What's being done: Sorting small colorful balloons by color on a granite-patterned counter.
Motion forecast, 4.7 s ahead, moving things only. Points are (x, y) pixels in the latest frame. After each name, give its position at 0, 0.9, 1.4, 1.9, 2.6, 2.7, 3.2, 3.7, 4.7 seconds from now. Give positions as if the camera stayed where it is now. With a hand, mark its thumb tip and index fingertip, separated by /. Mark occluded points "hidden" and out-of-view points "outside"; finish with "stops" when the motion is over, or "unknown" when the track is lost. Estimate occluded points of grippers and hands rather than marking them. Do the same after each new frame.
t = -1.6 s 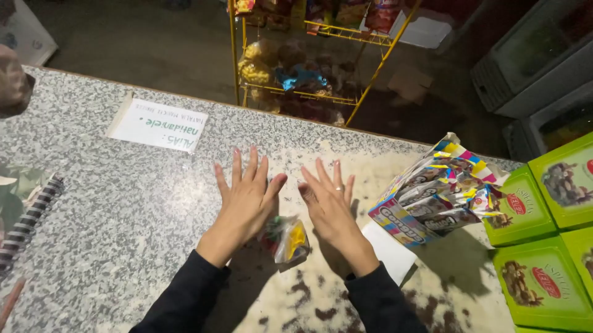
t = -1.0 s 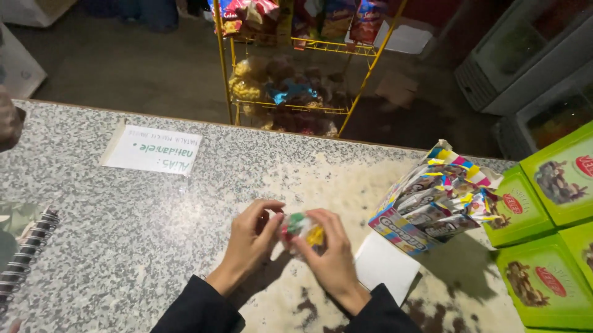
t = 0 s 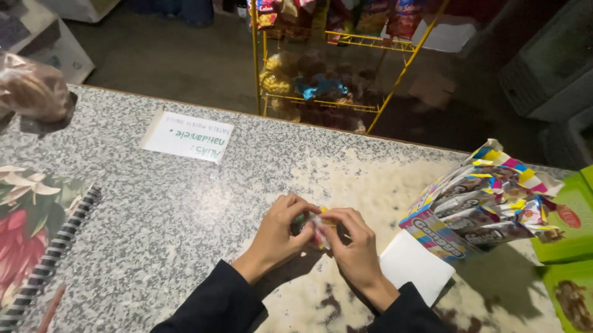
clear plastic bag: (315, 228) (325, 216) (313, 218) (318, 203) (320, 206) (321, 208) (319, 207) (324, 211) (314, 208)
bunch of colorful balloons: (313, 228) (321, 216) (313, 210) (320, 197) (320, 198) (321, 199) (319, 198) (317, 200) (314, 204)
left hand: (312, 223)/(319, 214) (309, 210)/(306, 211) (309, 215)/(307, 209) (322, 226)/(317, 219) (319, 230)/(321, 223) (322, 233)/(323, 224) (317, 225)/(314, 223) (302, 203)/(299, 212) (286, 193)/(289, 199)
right hand: (321, 226)/(322, 218) (324, 230)/(350, 195) (317, 237)/(320, 231) (329, 228)/(334, 224) (324, 233)/(325, 219) (323, 233)/(326, 219) (328, 227)/(330, 223) (351, 211)/(352, 210) (345, 223)/(347, 229)

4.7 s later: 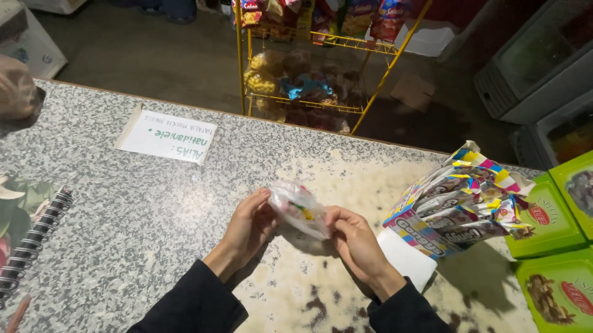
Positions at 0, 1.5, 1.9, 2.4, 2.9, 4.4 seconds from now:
clear plastic bag: (298, 209) (331, 225) (330, 243) (336, 246) (341, 247) (332, 296)
bunch of colorful balloons: (298, 205) hidden (330, 249) (327, 246) (328, 248) (312, 227)
left hand: (270, 194)/(272, 201) (312, 241)/(325, 210) (315, 240)/(326, 217) (318, 247)/(331, 224) (320, 250)/(332, 226) (312, 260)/(322, 262)
right hand: (329, 224)/(331, 230) (317, 244)/(313, 225) (330, 259)/(330, 252) (334, 273)/(321, 250) (327, 268)/(320, 253) (329, 240)/(317, 231)

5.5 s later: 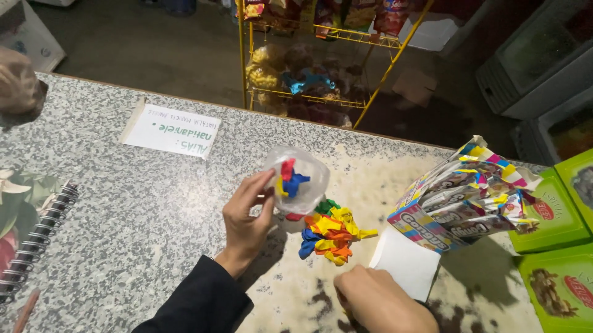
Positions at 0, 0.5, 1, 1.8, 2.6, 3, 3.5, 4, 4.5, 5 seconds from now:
clear plastic bag: (296, 180) (315, 177) (315, 184) (318, 186) (307, 181) (313, 183) (316, 187) (336, 172) (358, 183) (357, 182)
left hand: (273, 195)/(270, 173) (292, 210)/(301, 190) (302, 219)/(313, 203) (302, 222)/(315, 204) (286, 205)/(292, 182) (278, 199)/(288, 177) (284, 204)/(289, 184) (290, 208)/(292, 183) (291, 208)/(296, 187) (291, 208)/(302, 197)
right hand: (364, 311)/(352, 312) (307, 213)/(305, 203) (318, 225)/(310, 224) (320, 222)/(312, 223) (324, 193)/(312, 186) (339, 229)/(326, 221) (340, 215)/(336, 202) (350, 184)/(352, 155) (364, 184)/(370, 180) (361, 177)/(363, 168)

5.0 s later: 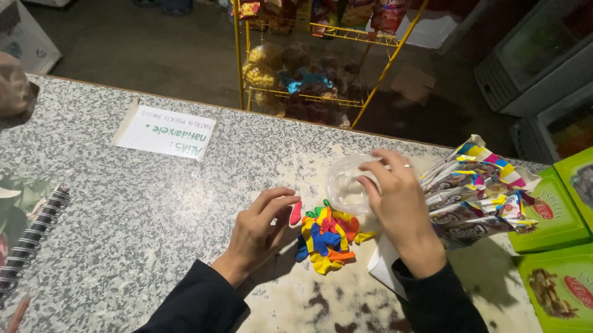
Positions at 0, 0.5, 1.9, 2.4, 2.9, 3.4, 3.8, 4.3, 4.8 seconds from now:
bunch of colorful balloons: (329, 238) (329, 238) (328, 237) (332, 239) (322, 242) (301, 298) (295, 293) stops
yellow balloon: hidden hidden hidden hidden hidden hidden (301, 243) (307, 246) (301, 224)
left hand: (287, 211)/(298, 200) (285, 212)/(300, 204) (316, 243)/(317, 197) (317, 252)/(323, 228) (322, 260)/(326, 206) (291, 268)/(318, 261) (263, 225)/(271, 221) (287, 242)/(290, 216) (288, 250)/(296, 228)
right hand: (358, 179)/(360, 170) (341, 185)/(335, 167) (329, 261)/(353, 223) (343, 252)/(369, 219) (314, 257)/(327, 212) (304, 323)/(296, 273) (313, 244)/(308, 236) (300, 237)/(303, 237) (302, 220)/(304, 211)

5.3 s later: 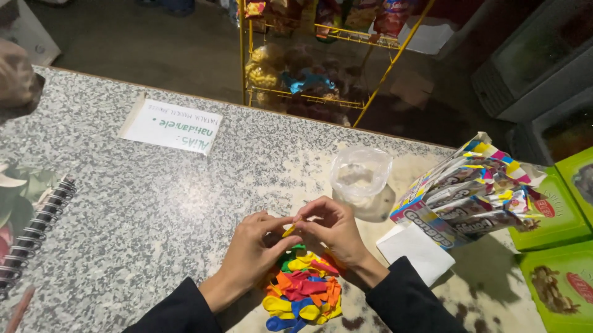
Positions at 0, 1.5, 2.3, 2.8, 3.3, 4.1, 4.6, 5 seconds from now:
clear plastic bag: (360, 174) (387, 149) (382, 195) stops
yellow balloon: (289, 230) (281, 215) (290, 231) (293, 218) (281, 233) (290, 223) (283, 237) (295, 237)
left hand: (300, 240)/(299, 217) (282, 224)/(284, 225) (287, 232)/(290, 232) (276, 226)/(265, 217) (291, 241)/(278, 213) (302, 252)/(294, 243) (295, 253)/(293, 258) (291, 247)/(283, 261)
right hand: (297, 226)/(302, 215) (351, 195)/(360, 173) (284, 241)/(282, 227) (311, 218)/(307, 216) (296, 230)/(288, 224) (296, 231)/(297, 230) (291, 246)/(289, 246) (303, 227)/(303, 228)

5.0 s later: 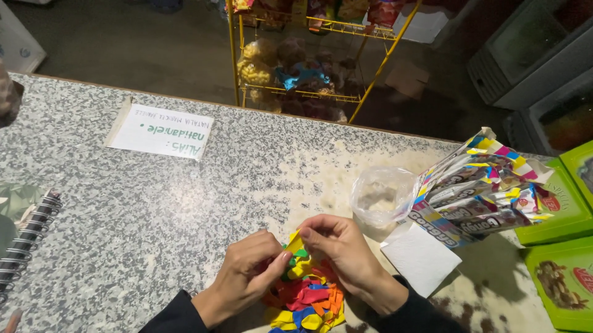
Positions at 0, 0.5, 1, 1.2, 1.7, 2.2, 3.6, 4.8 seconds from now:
yellow balloon: (294, 243) (292, 251) (294, 253) (303, 222) (263, 196) (260, 188) stops
yellow balloon: hidden hidden hidden hidden (335, 264) (335, 264) (299, 207) (299, 212)
left hand: (289, 255)/(282, 269) (295, 266)/(286, 271) (300, 263)/(293, 253) (298, 259)/(294, 257) (309, 291)/(276, 294) (304, 278)/(269, 289) (307, 219)/(306, 221) (305, 220)/(301, 229)
right hand: (301, 232)/(301, 233) (286, 264)/(283, 244) (295, 254)/(290, 250) (299, 231)/(301, 218) (259, 191)/(261, 175) (298, 212)/(294, 206) (301, 220)/(303, 208) (309, 214)/(308, 217)

